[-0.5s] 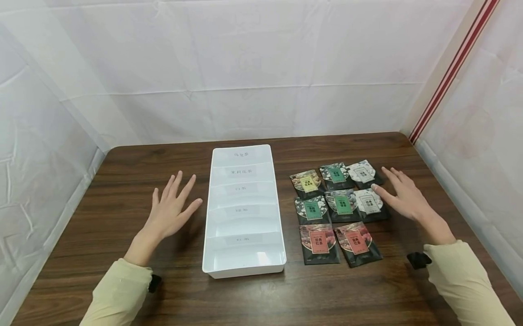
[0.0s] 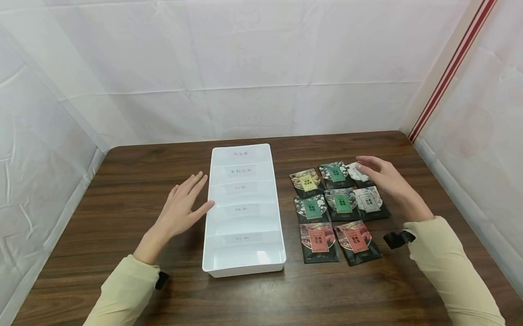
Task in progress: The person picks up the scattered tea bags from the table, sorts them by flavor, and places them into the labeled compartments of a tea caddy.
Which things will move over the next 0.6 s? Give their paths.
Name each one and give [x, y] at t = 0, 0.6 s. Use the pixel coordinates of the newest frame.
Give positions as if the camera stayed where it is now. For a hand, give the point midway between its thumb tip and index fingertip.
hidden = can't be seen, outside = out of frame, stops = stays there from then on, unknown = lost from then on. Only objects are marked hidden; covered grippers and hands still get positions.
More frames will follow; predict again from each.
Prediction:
right hand: [347, 162] [319, 163]

